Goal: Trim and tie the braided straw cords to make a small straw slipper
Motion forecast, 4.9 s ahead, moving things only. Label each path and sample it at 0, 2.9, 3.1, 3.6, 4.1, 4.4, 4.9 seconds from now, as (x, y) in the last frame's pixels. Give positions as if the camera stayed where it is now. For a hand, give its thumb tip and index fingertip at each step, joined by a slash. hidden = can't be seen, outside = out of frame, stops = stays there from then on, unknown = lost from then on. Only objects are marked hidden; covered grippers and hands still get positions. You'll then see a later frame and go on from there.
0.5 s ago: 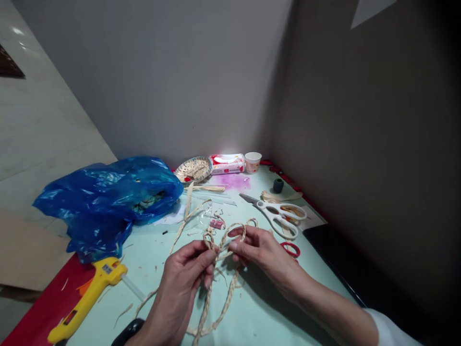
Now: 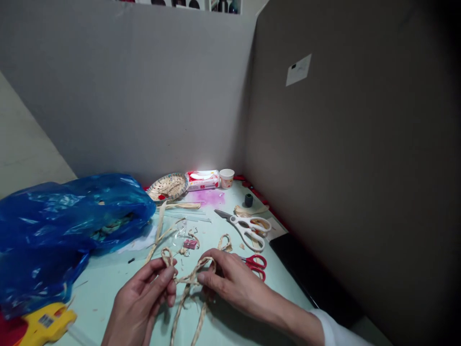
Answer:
braided straw cord: (189, 280) hidden hidden (210, 321) (204, 296) (160, 259) (177, 249)
yellow hot glue gun: (45, 325) hidden (89, 241) (144, 208) (112, 230) (43, 208) (10, 88)

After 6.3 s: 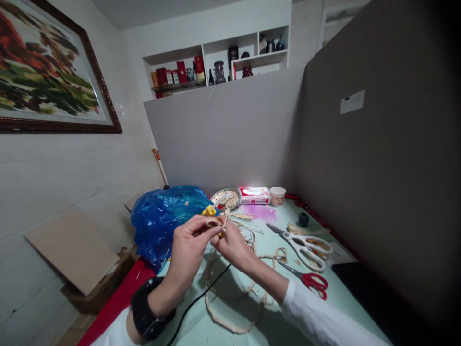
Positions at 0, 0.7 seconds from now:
braided straw cord: (249, 245) (217, 242)
yellow hot glue gun: (211, 211) (264, 245)
left hand: (223, 227)/(222, 227) (190, 202)/(193, 200)
right hand: (215, 237)/(212, 227) (263, 271)/(257, 264)

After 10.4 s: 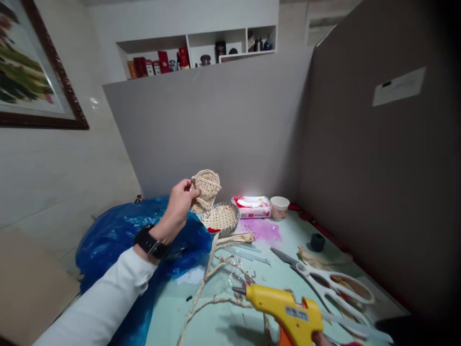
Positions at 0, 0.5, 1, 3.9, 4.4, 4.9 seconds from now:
small woven straw slipper: (205, 189) (163, 301) (170, 316) (170, 324) (173, 345) outside
left hand: (200, 183)/(199, 179) (161, 303)/(161, 269) (170, 336)/(158, 286) outside/(144, 320) outside/(154, 324) outside/(152, 328)

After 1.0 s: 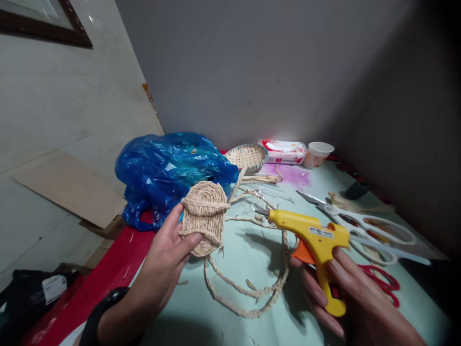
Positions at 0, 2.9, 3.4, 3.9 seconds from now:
small woven straw slipper: (204, 217) (200, 226) (209, 234) (211, 236)
left hand: (207, 227)/(190, 198) (189, 245)/(179, 220) (209, 242)/(191, 220) (208, 244)/(190, 221)

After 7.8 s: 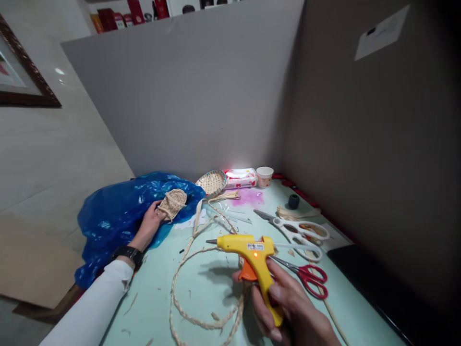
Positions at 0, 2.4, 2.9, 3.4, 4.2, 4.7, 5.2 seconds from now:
braided straw cord: (198, 317) (198, 317) (198, 317) (198, 317) (198, 317) (236, 292) (230, 297)
yellow hot glue gun: (251, 249) (277, 232) (270, 235) (278, 233) (277, 235) (293, 230) (291, 231)
small woven straw slipper: (172, 204) (194, 207) stops
blue plastic bag: (130, 213) hidden (145, 199) (145, 207) (145, 211) stops
shallow woven basket: (211, 184) hidden (220, 176) stops
right hand: (270, 278)/(248, 279) (284, 241)/(274, 259) (281, 244)/(265, 258) (284, 245)/(284, 263) (285, 246)/(282, 257) (298, 240)/(297, 254) (294, 240)/(290, 250)

